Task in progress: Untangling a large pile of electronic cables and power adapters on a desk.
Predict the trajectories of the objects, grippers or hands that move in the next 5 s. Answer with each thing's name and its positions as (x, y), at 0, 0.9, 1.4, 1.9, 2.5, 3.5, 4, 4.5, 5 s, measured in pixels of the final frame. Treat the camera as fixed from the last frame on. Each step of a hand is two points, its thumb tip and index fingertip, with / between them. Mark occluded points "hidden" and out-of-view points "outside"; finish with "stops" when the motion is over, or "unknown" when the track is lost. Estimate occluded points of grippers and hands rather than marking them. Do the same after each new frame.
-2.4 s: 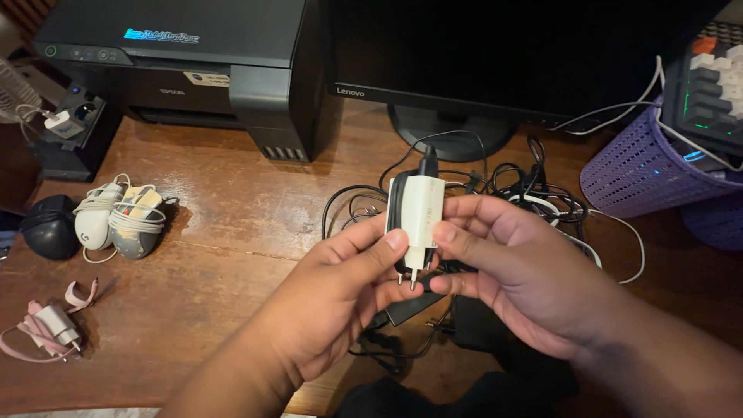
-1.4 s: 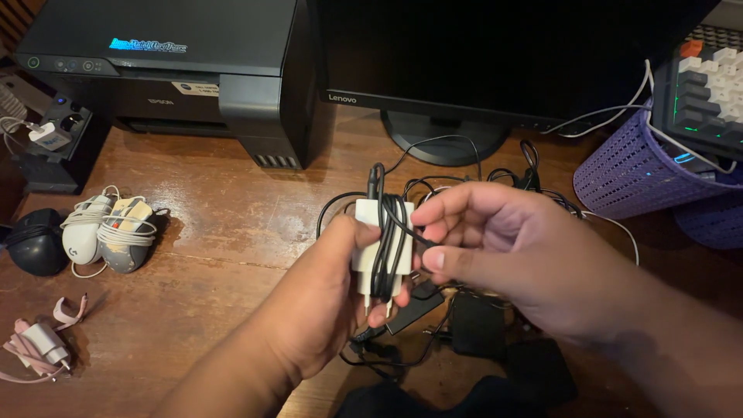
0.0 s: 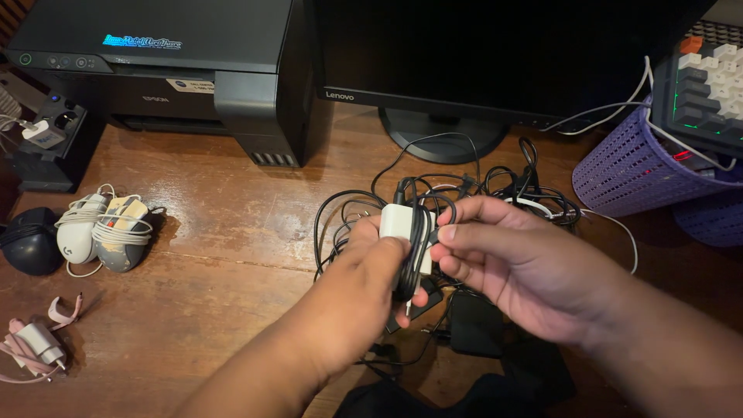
white charger wrapped in black cable: (407, 239) (415, 231) (421, 237) (420, 237) (418, 229) (422, 215) (407, 220) (430, 243) (432, 247)
left hand: (394, 238)/(416, 238) (426, 243)/(405, 207) (434, 256)/(413, 218) (431, 253)/(408, 209) (439, 262)/(408, 202) (438, 257)/(390, 176) (425, 236)/(391, 193) (450, 266)/(425, 216) (456, 273)/(432, 221)
right hand: (458, 228)/(451, 219) (464, 227)/(449, 241) (467, 236)/(461, 233) (461, 252)/(454, 255) (459, 240)/(450, 247) (448, 239)/(466, 195) (443, 259)/(433, 233) (461, 207)/(448, 201) (458, 216)/(446, 205)

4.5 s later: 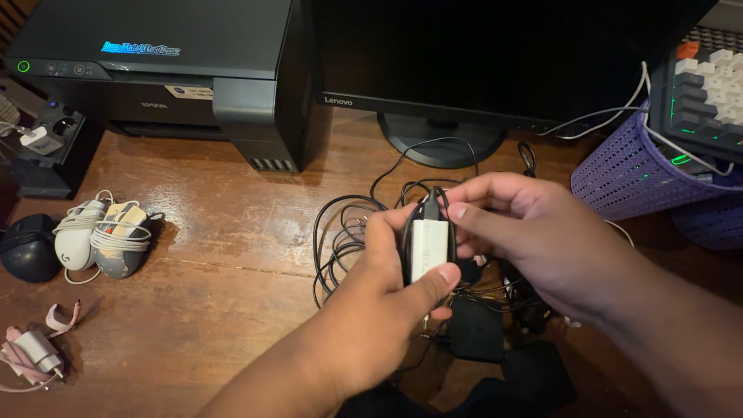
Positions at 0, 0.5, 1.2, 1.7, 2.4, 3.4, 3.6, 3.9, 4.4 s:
white charger wrapped in black cable: (428, 247) (431, 251) (409, 240) (423, 265) (427, 267) (420, 261) (397, 251) (254, 270) (31, 338)
left hand: (449, 270)/(423, 220) (455, 278)/(430, 226) (443, 257)/(388, 216) (459, 279)/(407, 245) (467, 278)/(414, 251) (451, 253)/(405, 245) (418, 253)/(384, 239) (309, 267)/(260, 253) (137, 325)/(88, 349)
right hand: (460, 212)/(446, 206) (456, 220)/(444, 209) (443, 280)/(438, 259) (462, 288)/(454, 271) (455, 291)/(445, 269) (454, 287)/(460, 283) (434, 289)/(411, 277) (378, 325)/(355, 312) (286, 338)/(269, 329)

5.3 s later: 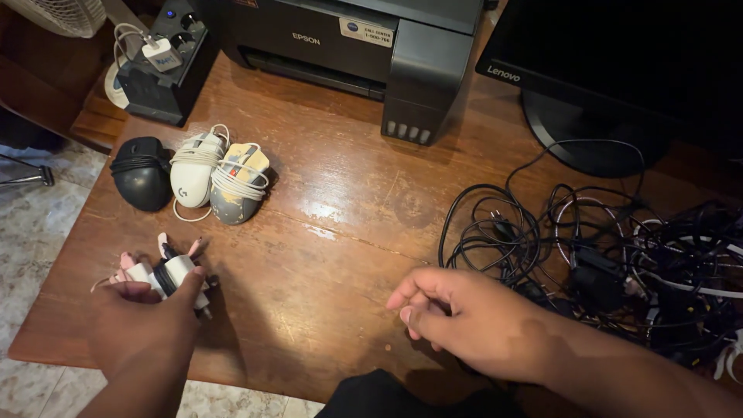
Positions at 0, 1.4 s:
right hand: (417, 322)/(390, 309) (409, 291)/(394, 282)

